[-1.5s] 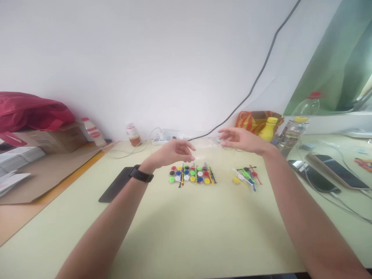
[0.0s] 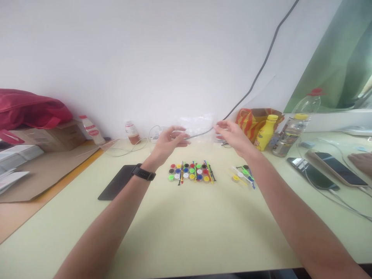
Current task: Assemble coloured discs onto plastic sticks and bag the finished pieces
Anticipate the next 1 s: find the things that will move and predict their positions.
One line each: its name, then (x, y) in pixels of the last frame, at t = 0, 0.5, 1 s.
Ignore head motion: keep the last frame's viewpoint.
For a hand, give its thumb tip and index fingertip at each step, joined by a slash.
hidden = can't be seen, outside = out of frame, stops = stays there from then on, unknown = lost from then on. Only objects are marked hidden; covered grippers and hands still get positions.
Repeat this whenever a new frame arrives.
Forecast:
left hand: (187, 133)/(187, 131) (189, 144)/(187, 140) (190, 145)/(190, 138)

